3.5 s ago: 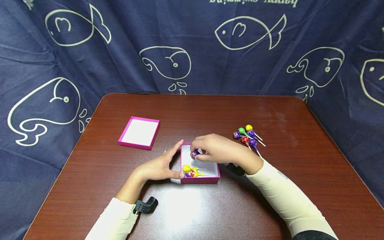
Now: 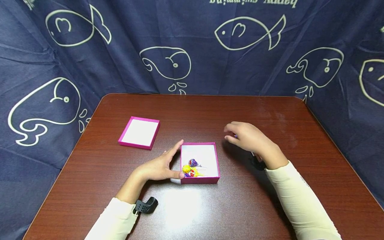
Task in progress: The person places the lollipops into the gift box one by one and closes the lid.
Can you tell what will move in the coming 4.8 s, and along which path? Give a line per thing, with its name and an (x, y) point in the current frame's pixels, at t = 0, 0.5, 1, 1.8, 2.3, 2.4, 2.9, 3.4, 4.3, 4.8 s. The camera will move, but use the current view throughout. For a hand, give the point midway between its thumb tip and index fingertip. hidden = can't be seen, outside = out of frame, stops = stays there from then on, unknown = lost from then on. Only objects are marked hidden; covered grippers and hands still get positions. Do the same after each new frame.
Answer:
red lollipop: hidden hidden (244, 139) (243, 139) (238, 137) (236, 137) (226, 135) (209, 139) (191, 152) (187, 155)
right hand: (229, 135) (245, 137) (248, 141) (246, 140) (241, 138) (239, 138) (229, 137) (212, 143) (195, 156) (191, 157)

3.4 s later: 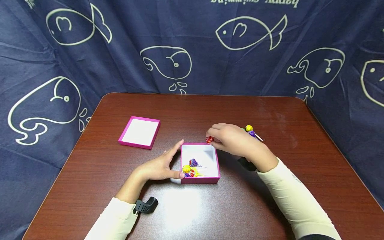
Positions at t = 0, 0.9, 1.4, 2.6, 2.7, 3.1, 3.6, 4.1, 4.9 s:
red lollipop: (209, 139) (191, 152) (187, 155) (186, 157) stops
right hand: (213, 143) (195, 156) (191, 157) (191, 159) (191, 159) (193, 158) (194, 155) (194, 158) (193, 161)

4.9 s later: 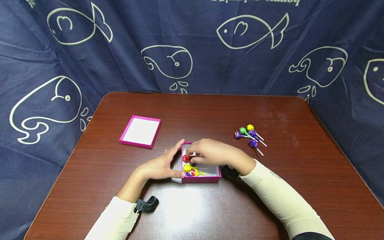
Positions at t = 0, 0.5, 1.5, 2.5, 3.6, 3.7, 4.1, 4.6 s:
purple lollipop: (253, 143) (253, 143) (253, 143) (250, 142) (227, 142) (226, 142) (222, 141) (211, 143)
right hand: (194, 160) (208, 145) (253, 137) (255, 144) (232, 143) (231, 143) (225, 143) (214, 145)

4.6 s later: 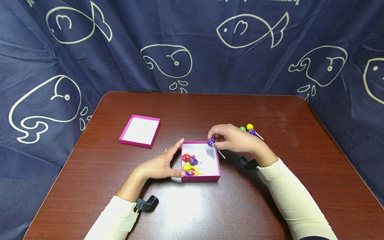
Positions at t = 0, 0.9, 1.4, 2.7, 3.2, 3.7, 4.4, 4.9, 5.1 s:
purple lollipop: (211, 142) (194, 145) (193, 153) (193, 153) (193, 153) (193, 154) (191, 152) stops
right hand: (214, 144) (199, 147) (198, 153) (197, 152) (197, 153) (196, 155) (196, 157) stops

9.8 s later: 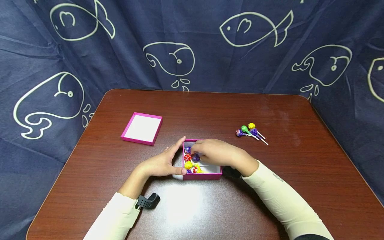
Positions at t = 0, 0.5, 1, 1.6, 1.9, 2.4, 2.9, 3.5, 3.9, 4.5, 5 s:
right hand: (200, 157) (201, 159) (201, 160) (200, 158) (200, 159) (201, 159) (204, 149) (230, 128) (241, 128) (242, 136) (240, 135)

